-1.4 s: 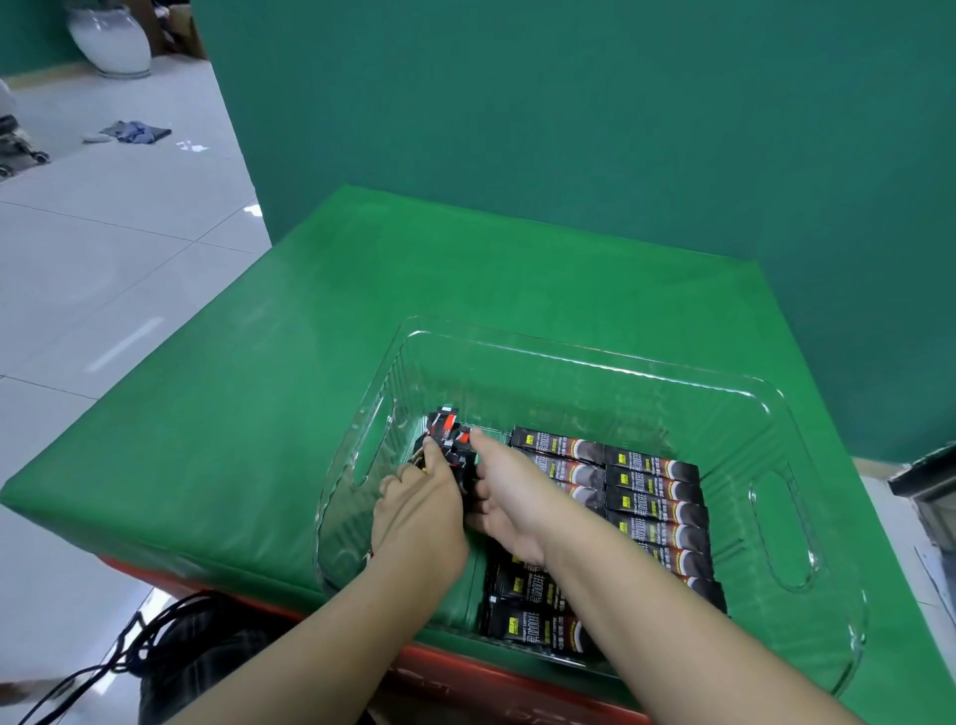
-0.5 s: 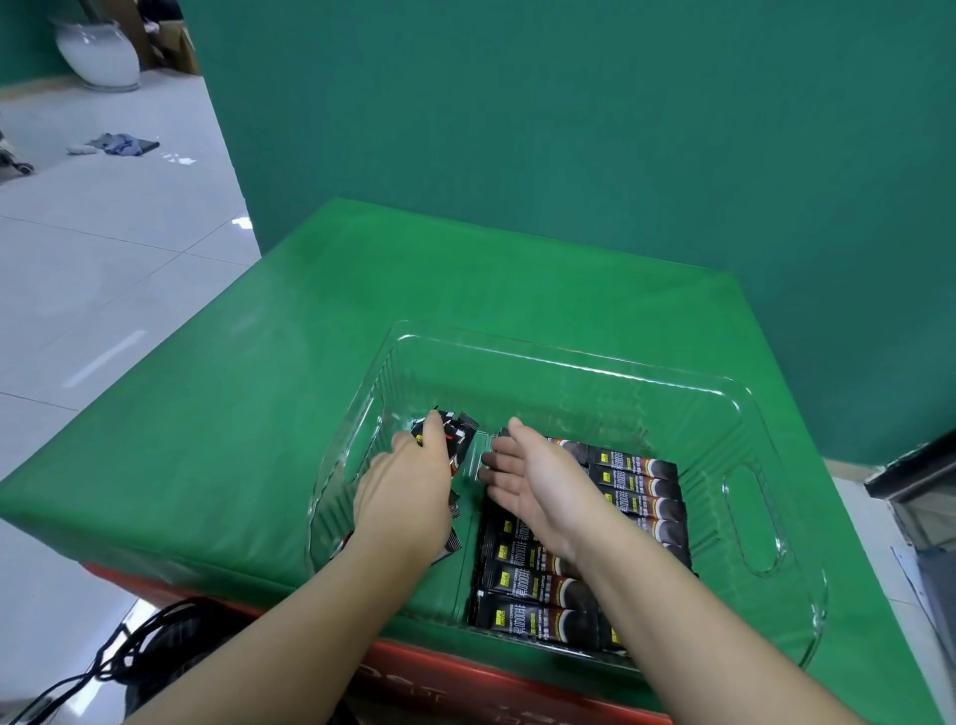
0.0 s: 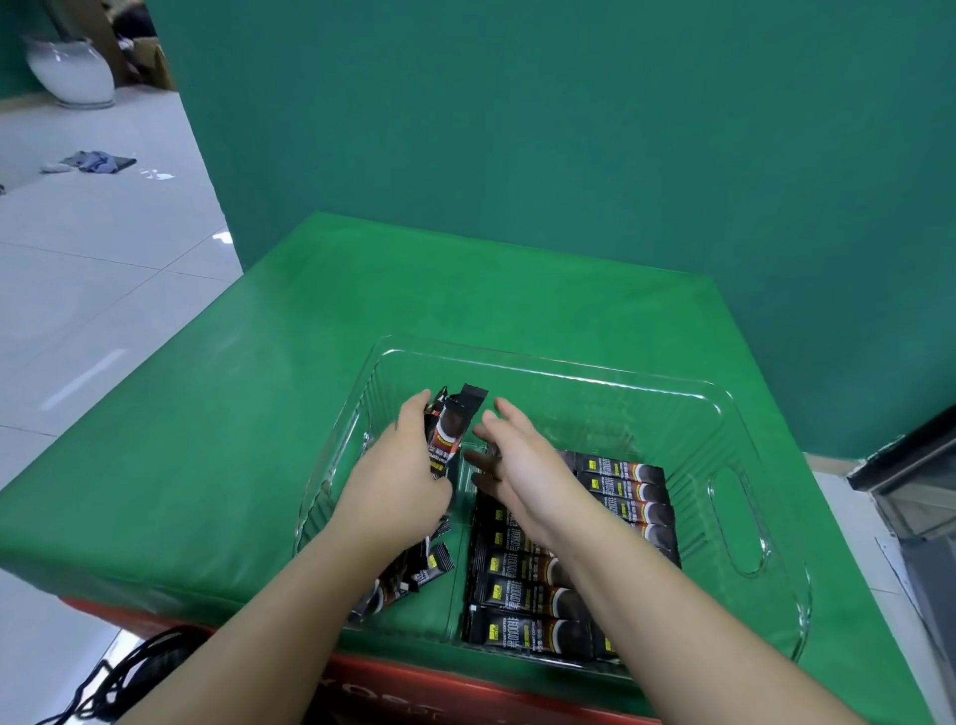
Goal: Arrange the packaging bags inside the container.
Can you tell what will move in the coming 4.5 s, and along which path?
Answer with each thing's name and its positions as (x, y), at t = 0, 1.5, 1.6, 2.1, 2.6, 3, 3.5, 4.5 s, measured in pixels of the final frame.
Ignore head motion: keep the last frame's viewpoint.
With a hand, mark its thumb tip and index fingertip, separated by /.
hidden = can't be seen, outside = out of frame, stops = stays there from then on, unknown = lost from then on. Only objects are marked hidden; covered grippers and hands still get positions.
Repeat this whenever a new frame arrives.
bundle of black coffee sachets: (442, 463) (438, 509) (439, 509) (437, 512) (442, 519) (440, 515) (436, 507) (423, 475)
left hand: (437, 475)/(429, 380) (456, 548)/(430, 433) (455, 550)/(431, 433) (477, 547)/(437, 440) (474, 584)/(441, 439) (446, 557)/(431, 428) (432, 536)/(427, 432) (428, 499)/(410, 387)
right hand: (478, 414)/(487, 396) (442, 474)/(447, 441) (446, 469)/(470, 416) (455, 458)/(445, 449) (458, 476)/(465, 446) (453, 492)/(429, 504) (444, 491)/(436, 488) (403, 616)/(424, 626)

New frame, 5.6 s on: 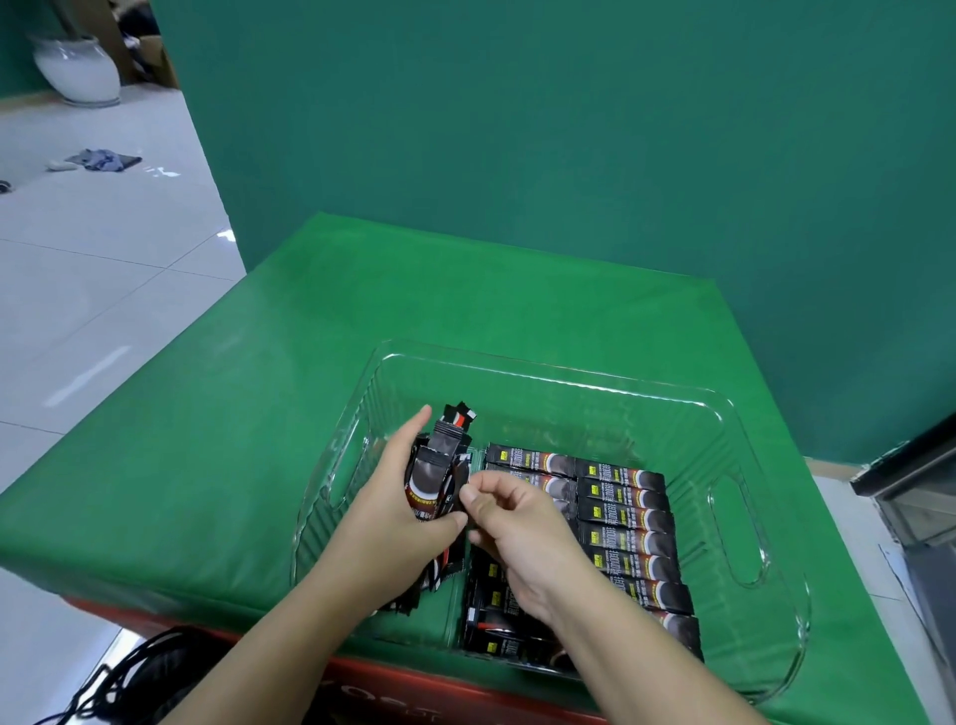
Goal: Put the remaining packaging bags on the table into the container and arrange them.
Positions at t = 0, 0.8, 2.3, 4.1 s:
bundle of black coffee sachets: (435, 486) (368, 405) (405, 382) (360, 458)
clear plastic container: (556, 513) (556, 513) (602, 457) (604, 457)
left hand: (460, 518)/(438, 407) (395, 435)/(365, 328) (430, 399)/(421, 295) (356, 472)/(343, 408)
right hand: (457, 491)/(454, 488) (474, 492)/(460, 486) (595, 409)/(616, 338) (429, 436)/(435, 431)

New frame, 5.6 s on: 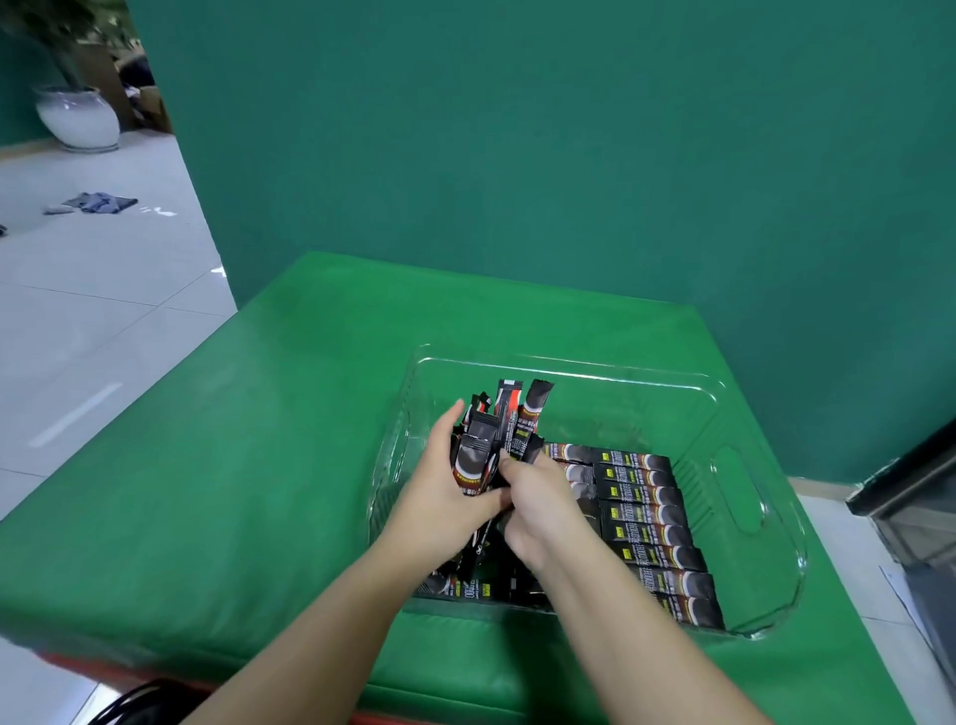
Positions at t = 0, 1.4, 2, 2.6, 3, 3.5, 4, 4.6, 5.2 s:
bundle of black coffee sachets: (478, 463) (467, 470) (472, 468) (462, 449) (380, 373) (299, 466) (310, 482) (320, 486) (322, 485)
black sachet with red patch: hidden hidden hidden hidden (424, 523) (383, 487) (383, 487) (413, 475) (438, 447)
black coffee sachet: hidden hidden hidden hidden (463, 558) (447, 564) (411, 506) (418, 483) (418, 483)
black coffee sachet: hidden hidden hidden (449, 586) (449, 586) (449, 586) (427, 531) (441, 523) (441, 523)
left hand: (512, 498)/(469, 404) (478, 497)/(466, 408) (489, 494)/(475, 399) (478, 473)/(469, 386) (413, 388)/(382, 300) (296, 499)/(290, 410) (306, 507)/(300, 431) (318, 507)/(310, 432) (319, 507)/(312, 431)
right hand: (492, 458)/(483, 441) (483, 470)/(461, 474) (472, 492)/(463, 488) (493, 479)/(474, 474) (499, 467)/(485, 463) (468, 590)/(448, 508) (444, 520)/(441, 501) (434, 479)/(421, 460) (455, 448)/(452, 445)

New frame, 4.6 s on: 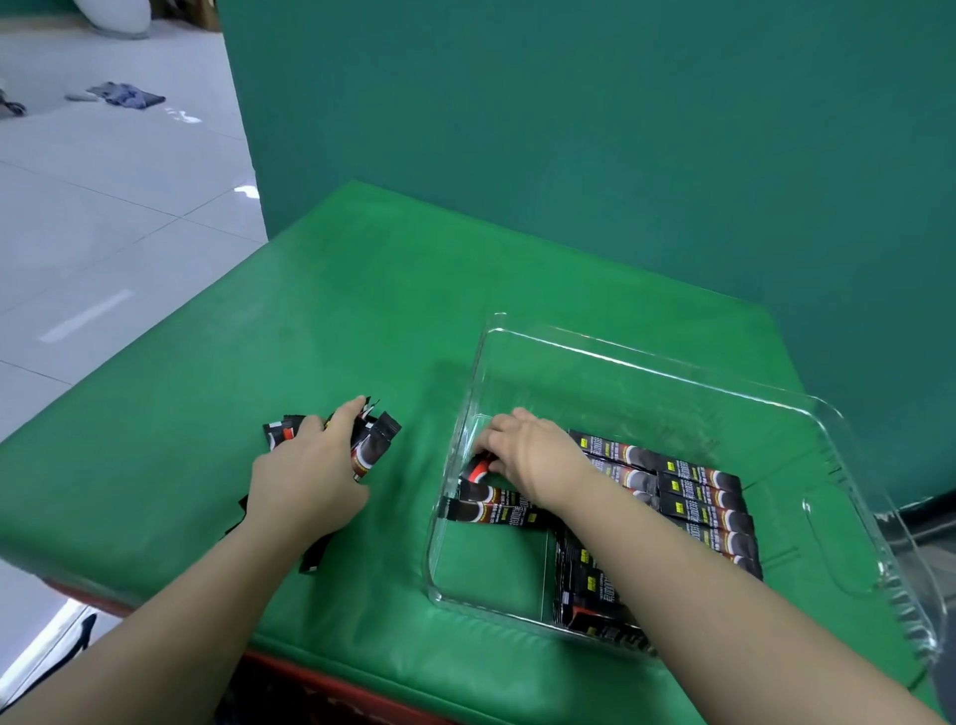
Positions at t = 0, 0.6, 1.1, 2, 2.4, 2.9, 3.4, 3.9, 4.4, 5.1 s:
black sachet with red patch: (481, 466) (496, 429) (517, 432) stops
black coffee sachet: (494, 495) (494, 495) (486, 467) (509, 453) (509, 453) (509, 453) (509, 453) (509, 453) (504, 445) (520, 448)
black coffee sachet: hidden (485, 497) (485, 497) (477, 500) (487, 471) (494, 470) (494, 470) (494, 470) (494, 470) (488, 458)
black coffee sachet: (490, 513) (490, 513) (490, 513) (472, 513) (481, 480) (485, 495) (479, 504) (480, 490) (482, 486) (482, 476)
right hand: (483, 461)/(469, 438) (508, 430)/(503, 426) (494, 477)/(507, 464) (493, 518)/(486, 500) (522, 493)/(507, 488) (480, 509)/(500, 508) (495, 513)/(494, 491) (517, 502)/(499, 482) (498, 489)/(505, 462) (473, 492)/(495, 441)

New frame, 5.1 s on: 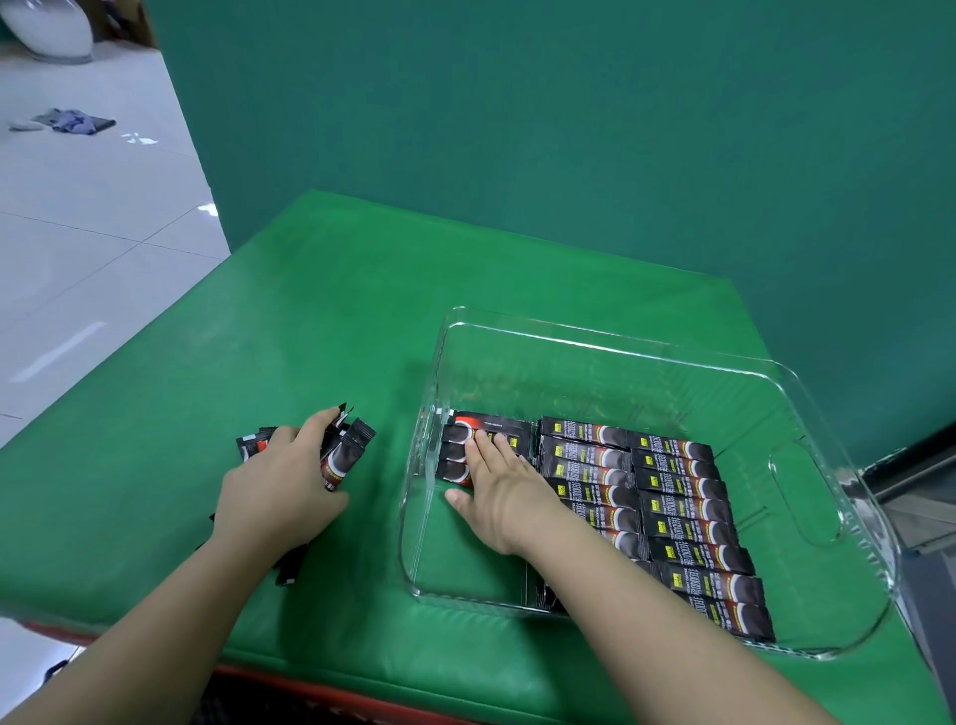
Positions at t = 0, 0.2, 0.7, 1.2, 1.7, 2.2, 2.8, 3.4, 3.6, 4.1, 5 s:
bundle of black coffee sachets: (336, 456) (337, 455) (336, 457) (337, 457) (336, 459) (335, 459) (335, 458) (337, 460) (335, 461) (335, 460) (371, 421)
black coffee sachet: (459, 471) (458, 474) (456, 474) (458, 479) (470, 486) (461, 483) (459, 486) (459, 488) (480, 496) stops
left hand: (334, 485)/(331, 403) (334, 484)/(331, 404) (334, 485)/(330, 403) (334, 486)/(330, 404) (334, 484)/(329, 404) (335, 484)/(330, 404) (336, 484)/(331, 404) (334, 484)/(331, 405) (334, 483)/(331, 404) (334, 483)/(333, 405) (408, 430)/(416, 333)
right hand: (450, 487)/(469, 435) (454, 494)/(468, 439) (454, 512)/(459, 456) (461, 505)/(463, 454) (479, 464)/(486, 450) (465, 493)/(494, 483) (495, 485)/(491, 475) (482, 480)/(483, 468) (466, 465)/(477, 448) (462, 469)/(477, 457) (401, 394)/(407, 358)

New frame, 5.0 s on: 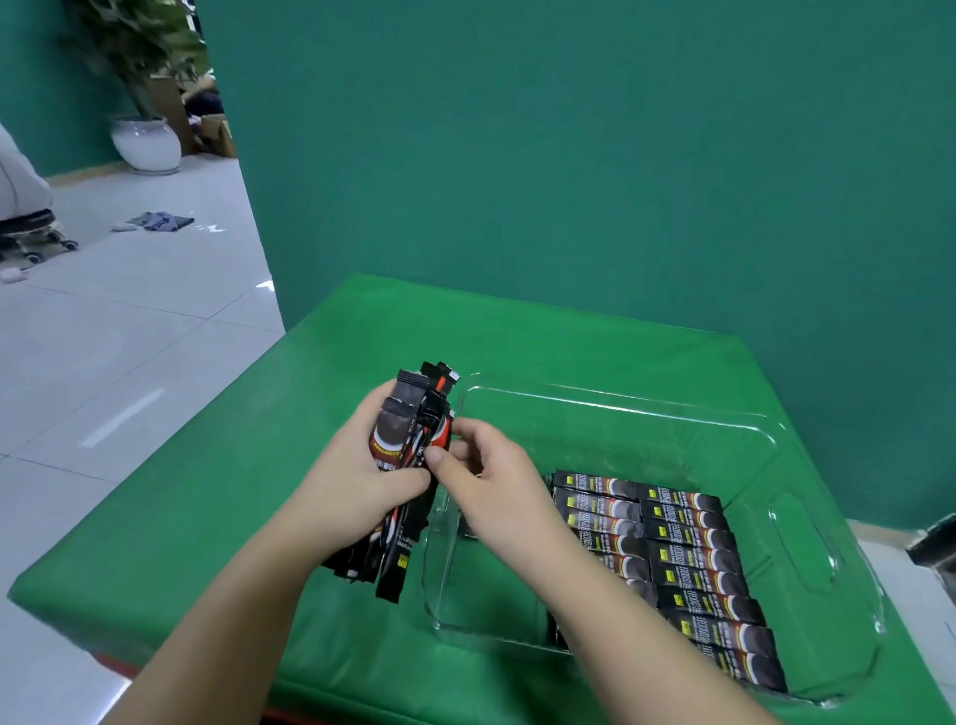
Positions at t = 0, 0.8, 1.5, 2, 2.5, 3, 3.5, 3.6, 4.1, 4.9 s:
bundle of black coffee sachets: (399, 471) (406, 477) (409, 479) (399, 475) (368, 493) (359, 541) stops
small bunch of black sachets: hidden hidden hidden (438, 502) (500, 496) (503, 578) (494, 590) (498, 600) (492, 603) (492, 612)
left hand: (427, 477)/(435, 400) (452, 488)/(452, 398) (462, 493)/(451, 402) (451, 481)/(439, 405) (399, 478)/(394, 425) (389, 517)/(378, 477) stops
right hand: (423, 449)/(428, 419) (424, 446)/(451, 412) (427, 461)/(450, 449) (465, 450)/(475, 455) (547, 475)/(551, 484) (530, 532)/(543, 548) (518, 552)/(530, 549) (514, 559)/(525, 551) (532, 575)/(531, 572) (489, 558)/(498, 542)

